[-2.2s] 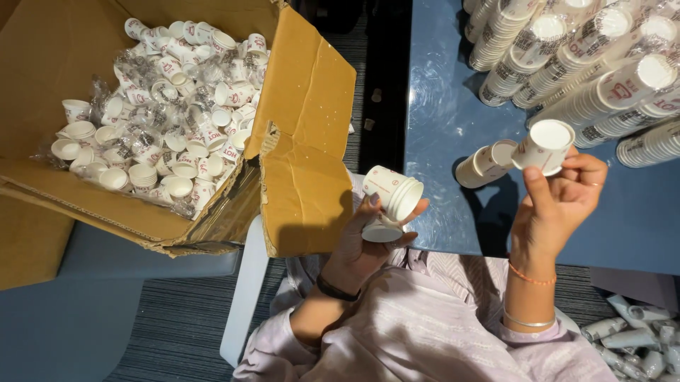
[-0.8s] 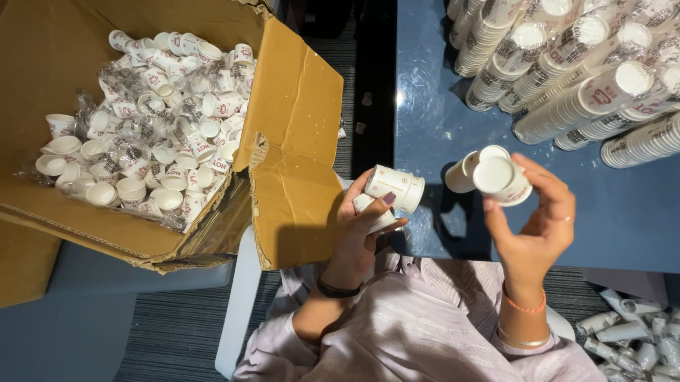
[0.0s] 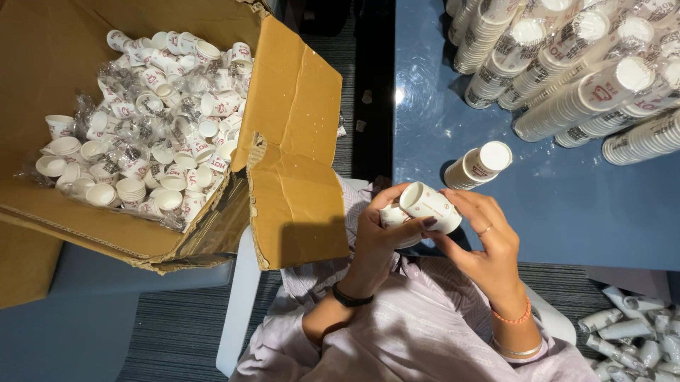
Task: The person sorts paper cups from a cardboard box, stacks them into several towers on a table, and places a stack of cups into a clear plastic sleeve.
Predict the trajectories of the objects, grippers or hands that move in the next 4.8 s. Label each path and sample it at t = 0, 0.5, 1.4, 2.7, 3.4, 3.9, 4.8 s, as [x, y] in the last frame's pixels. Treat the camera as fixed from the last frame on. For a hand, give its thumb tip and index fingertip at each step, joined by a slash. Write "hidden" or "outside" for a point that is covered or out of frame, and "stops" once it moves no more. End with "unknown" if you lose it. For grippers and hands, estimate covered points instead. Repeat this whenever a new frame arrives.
stack of paper cups: [477, 167] [477, 167] [477, 167] [484, 154] [490, 149] [483, 149] [483, 149]
clear plastic sleeve: hidden hidden hidden hidden hidden [216, 93] [419, 261]
small bunch of paper cups: [412, 212] [401, 195] [444, 161] hidden hidden hidden hidden
white paper cup: [445, 216] [503, 157] hidden hidden hidden hidden hidden
left hand: [423, 221]/[415, 188] [411, 204]/[401, 172] [488, 161]/[459, 107] [371, 174]/[355, 136] [166, 125]/[165, 121] [177, 128]/[175, 129] [425, 219]/[432, 204]
right hand: [435, 231]/[453, 192] [476, 167]/[520, 150] [476, 190]/[533, 165] [450, 185]/[506, 154] [462, 179]/[514, 149] [480, 186]/[551, 170] [442, 211]/[438, 208]

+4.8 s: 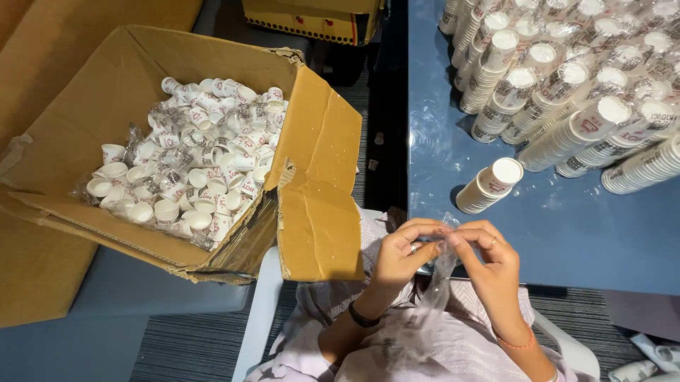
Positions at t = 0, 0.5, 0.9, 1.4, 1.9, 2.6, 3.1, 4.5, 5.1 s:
stack of paper cups: [489, 186] [489, 186] [489, 186] [490, 192] [488, 189] [483, 189] [479, 192] [471, 191] [613, 187]
clear plastic sleeve: [433, 286] [436, 251] [460, 182] [496, 181] [494, 182] [484, 186] [479, 192] [471, 191] [616, 186]
left hand: [440, 246]/[446, 232] [458, 195]/[463, 190] [479, 163]/[482, 149] [461, 185]/[460, 180] [481, 205]/[476, 170] [480, 230]/[465, 184] [489, 246]/[483, 212] [481, 239]/[462, 195] [487, 264]/[486, 206]
right hand: [455, 240]/[451, 237] [515, 205]/[509, 197] [532, 159]/[527, 160] [500, 197]/[501, 194] [475, 212]/[497, 185] [484, 232]/[501, 191] [493, 223]/[508, 222] [489, 241]/[493, 229] [559, 200]/[606, 200]

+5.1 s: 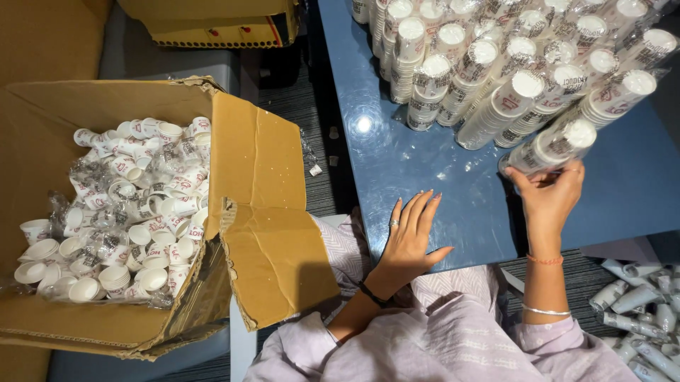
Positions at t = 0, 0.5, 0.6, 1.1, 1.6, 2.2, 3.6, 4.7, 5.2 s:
handful of paper cups: hidden hidden hidden hidden hidden hidden [208, 203] [178, 210] [175, 209]
left hand: [450, 252]/[435, 196] [444, 241]/[439, 205] [440, 241]/[439, 214] [360, 249]/[353, 228] [174, 212]/[149, 201] [192, 224]/[182, 206] [200, 200]/[207, 192] [177, 203]/[192, 200] [172, 204]/[189, 200]
right hand: [505, 170]/[548, 161] [526, 169]/[548, 176] [514, 175]/[529, 185] [419, 211]/[430, 217] [431, 206]/[437, 207] [435, 202]/[440, 204] [433, 201]/[437, 202] [212, 228]/[173, 163] [214, 226]/[166, 166]

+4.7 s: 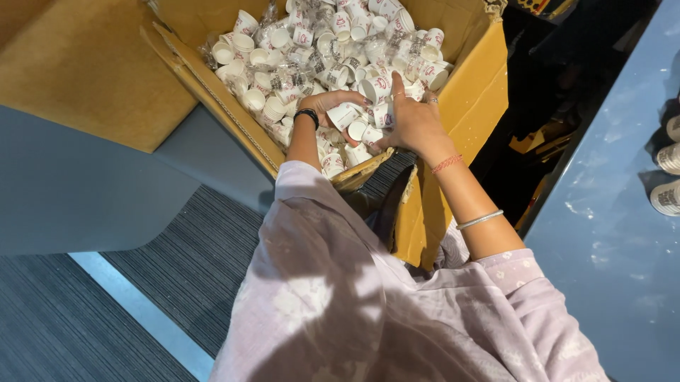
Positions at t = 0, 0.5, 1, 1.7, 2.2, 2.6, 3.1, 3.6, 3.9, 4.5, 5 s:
handful of paper cups: [363, 109] [360, 107] [377, 61] [471, 218] [498, 259] [532, 259] [535, 255] [523, 245] [521, 250] [524, 273] [535, 276]
short stack of paper cups: hidden hidden hidden [587, 278] outside [653, 313] [668, 293] stops
white paper cup: hidden hidden hidden hidden [536, 311] [549, 313] [549, 313] [639, 328] [636, 293] [648, 292] hidden
white paper cup: hidden hidden hidden [527, 223] [555, 274] [586, 266] [589, 260] [575, 250] [575, 257] [599, 291] [666, 301]
white paper cup: [376, 85] [369, 86] [380, 23] [449, 176] [471, 221] [514, 228] [516, 226] [498, 214] [497, 222] [507, 254] [520, 259]
white paper cup: hidden hidden hidden [486, 204] [510, 248] [547, 247] [549, 244] [533, 232] [533, 239] [548, 270] [561, 272]
left hand: [365, 103]/[370, 109] [360, 100]/[368, 106] [370, 51]/[385, 49] [454, 204]/[498, 195] [482, 243]/[517, 241] [525, 244]/[555, 243] [521, 243]/[556, 239] [502, 229]/[538, 221] [498, 235]/[540, 232] [510, 247]/[550, 262] [527, 247]/[567, 264]
right hand: [379, 147]/[402, 70] [381, 146]/[393, 67] [400, 113]/[412, 55] [539, 285]/[562, 224] [653, 343]/[652, 296] [594, 292]/[631, 298] [602, 326]/[658, 331] [609, 325]/[667, 325] [617, 303]/[660, 295] [582, 306]/[624, 293] [646, 308]/[677, 308]

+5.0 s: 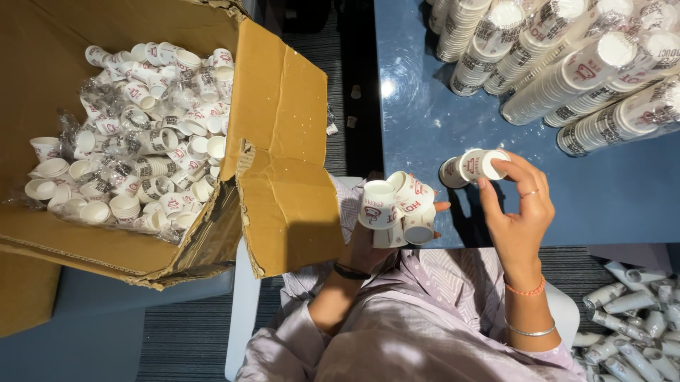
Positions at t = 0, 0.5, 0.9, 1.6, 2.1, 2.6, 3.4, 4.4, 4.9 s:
handful of paper cups: [396, 209] [408, 220] [410, 217] [409, 226] [407, 223] [395, 214] [392, 218] [367, 208] [367, 211]
white paper cup: [483, 166] [468, 164] hidden hidden hidden hidden hidden hidden hidden
white paper cup: [377, 204] [403, 209] [466, 183] [467, 168] hidden hidden hidden hidden hidden
white paper cup: [410, 192] [427, 209] [420, 200] [427, 207] [489, 161] [469, 165] hidden hidden hidden
white paper cup: hidden hidden hidden hidden hidden hidden [423, 218] [511, 176] [471, 170]
left hand: [372, 191]/[414, 181] [385, 204]/[417, 198] [407, 216]/[427, 192] [408, 226]/[430, 202] [394, 213]/[421, 187] [382, 200]/[397, 185] [381, 192]/[393, 192] [359, 183]/[372, 188] [362, 185]/[372, 190]
right hand: [482, 178]/[496, 164] [398, 231]/[412, 180] [454, 201]/[482, 173] [421, 228]/[436, 183] [485, 174]/[513, 159] [474, 189]/[496, 178] [422, 242]/[426, 224] [504, 193]/[520, 163] [473, 187]/[479, 146]

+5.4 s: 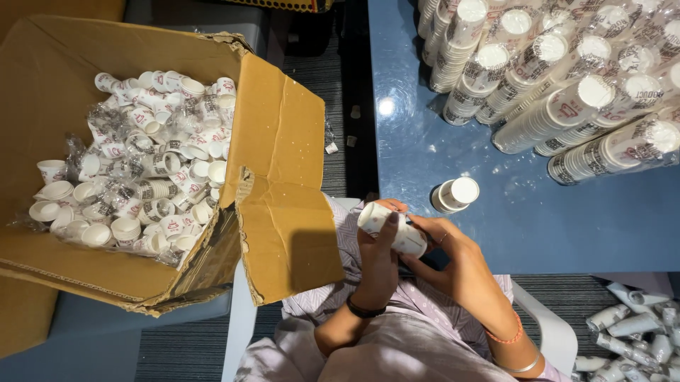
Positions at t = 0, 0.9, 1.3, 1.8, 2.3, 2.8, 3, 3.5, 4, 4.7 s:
handful of paper cups: [391, 229] [455, 192] hidden hidden hidden hidden hidden hidden hidden hidden
left hand: [394, 217]/[394, 211] [481, 211]/[461, 173] [469, 231]/[438, 173] [184, 184]/[146, 175] [245, 152]/[210, 136] [241, 161]/[218, 118] [236, 164]/[230, 117] [241, 169]/[242, 125] [240, 155]/[247, 130] [216, 170]/[225, 137]
right hand: [406, 261]/[410, 219] [444, 212]/[467, 184] [437, 219]/[476, 176] [445, 219]/[490, 172] [460, 209]/[510, 165] [462, 207]/[513, 165] [460, 207]/[511, 166] [463, 207]/[513, 166] [462, 203]/[512, 159] [457, 219]/[509, 167]

